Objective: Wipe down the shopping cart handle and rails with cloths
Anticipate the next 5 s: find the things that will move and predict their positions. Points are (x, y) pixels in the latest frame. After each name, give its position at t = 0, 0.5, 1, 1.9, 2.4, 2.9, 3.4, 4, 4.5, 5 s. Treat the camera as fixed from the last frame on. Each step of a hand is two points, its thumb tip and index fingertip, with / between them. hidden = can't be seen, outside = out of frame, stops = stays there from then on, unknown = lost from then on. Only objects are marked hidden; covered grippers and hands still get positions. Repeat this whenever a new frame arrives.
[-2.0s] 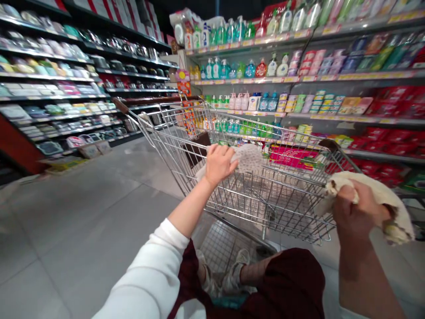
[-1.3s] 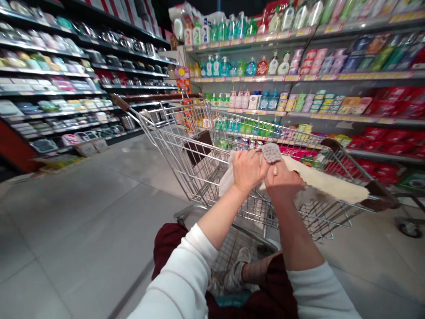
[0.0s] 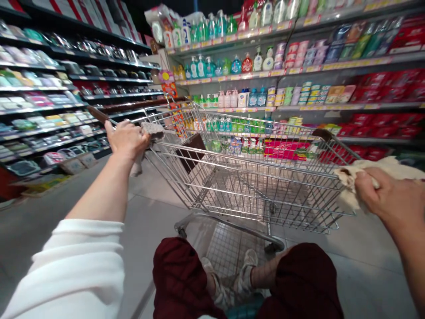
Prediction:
gray cloth: (143, 140) (166, 144) (242, 163) (236, 162) stops
cream cloth: (379, 177) (377, 173) (292, 173) (368, 189) (346, 213) (311, 186) (292, 198) (285, 211) (266, 199) (258, 189)
left hand: (151, 131)/(142, 140) (173, 137)/(166, 145) (256, 153)/(253, 153) (252, 151)/(247, 159) stops
right hand: (355, 170)/(363, 173) (348, 171)/(345, 173) (259, 160)/(262, 160) (335, 192)/(334, 178) (315, 215)/(311, 206) (294, 189)/(295, 180) (285, 196)/(285, 185) (269, 210)/(265, 199) (254, 201)/(251, 189) (247, 199)/(240, 187)

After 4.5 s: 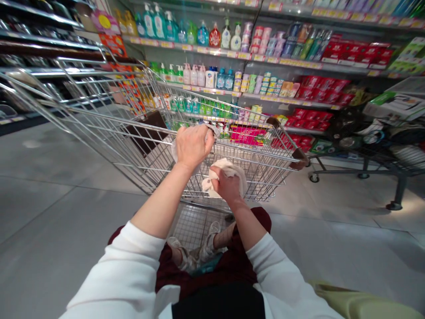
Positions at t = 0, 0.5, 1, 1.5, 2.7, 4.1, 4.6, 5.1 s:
gray cloth: (194, 142) (194, 141) (194, 140) (194, 141) (194, 142) (175, 157) (191, 177) hidden
cream cloth: (224, 177) (217, 168) (222, 183) (247, 179) (295, 165) (257, 155) stops
left hand: (210, 132)/(207, 139) (209, 129)/(206, 138) (210, 129)/(206, 138) (210, 130)/(207, 139) (209, 130)/(207, 140) (176, 147)/(176, 145) (184, 174)/(185, 174) unknown
right hand: (214, 180)/(212, 170) (207, 178)/(201, 168) (210, 186)/(204, 177) (240, 181)/(239, 174) (280, 162)/(280, 156) (227, 139)/(228, 140) stops

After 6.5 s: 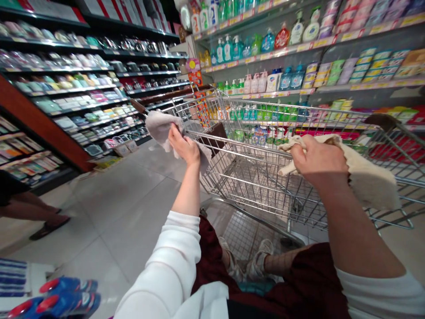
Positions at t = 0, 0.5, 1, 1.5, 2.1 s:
gray cloth: (169, 133) (199, 166) (162, 143) (178, 158) (195, 175)
left hand: (186, 141)/(174, 125) (208, 175)/(205, 165) (184, 152)/(176, 138) unknown

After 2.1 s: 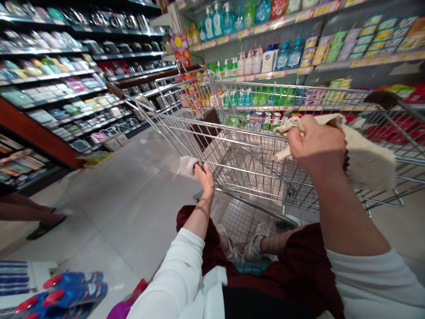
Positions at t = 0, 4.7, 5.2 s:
gray cloth: (189, 166) (266, 196) (276, 191)
left hand: (205, 165)/(196, 161) (274, 209)/(273, 205) (282, 200)/(285, 200)

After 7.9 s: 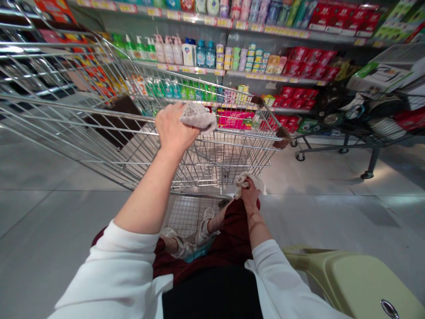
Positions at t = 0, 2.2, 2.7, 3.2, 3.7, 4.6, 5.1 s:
metal shopping cart: (179, 131) (164, 126) (154, 130) (144, 131) (147, 142) (178, 148) (187, 144)
gray cloth: (196, 118) (166, 124) (152, 136) (142, 148) (125, 168) (124, 162) (172, 165)
cream cloth: (248, 184) hidden (226, 115) (204, 127) (212, 141) (235, 163) (217, 164)
left hand: (203, 114)/(192, 119) (163, 119)/(165, 124) (130, 118)/(138, 137) (109, 124)/(116, 137) (83, 136)/(93, 150) (66, 112)/(98, 124) (175, 150)/(175, 153)

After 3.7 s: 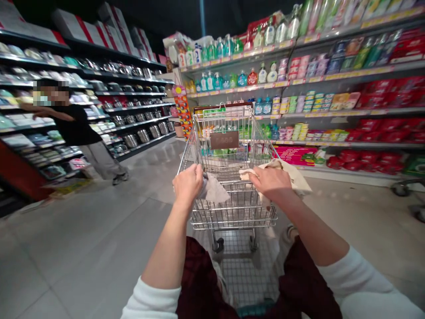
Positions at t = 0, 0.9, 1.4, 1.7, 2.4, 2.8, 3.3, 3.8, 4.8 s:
metal shopping cart: (229, 173) (258, 180) (262, 178) (262, 179) (263, 176) (264, 177) (260, 174) (263, 176) (264, 175)
gray cloth: (212, 190) (221, 186) (246, 193) (249, 189) (256, 191) (218, 187) (270, 192) (275, 194) (276, 194)
cream cloth: (282, 177) (314, 202) (292, 200) (300, 202) (301, 206) (367, 210) (312, 188) (321, 199) (340, 223)
left hand: (199, 166)/(198, 175) (208, 156)/(212, 161) (251, 182)/(248, 184) (249, 181)/(240, 187) (257, 184)/(247, 187) (209, 174)/(204, 176) (274, 185)/(261, 186) (263, 181)/(252, 190) (261, 181)/(253, 190)
right hand: (253, 173)/(257, 177) (303, 203)/(283, 184) (262, 186)/(258, 180) (268, 195)/(269, 193) (275, 195)/(271, 192) (336, 197)/(320, 185) (286, 196)/(282, 186) unknown

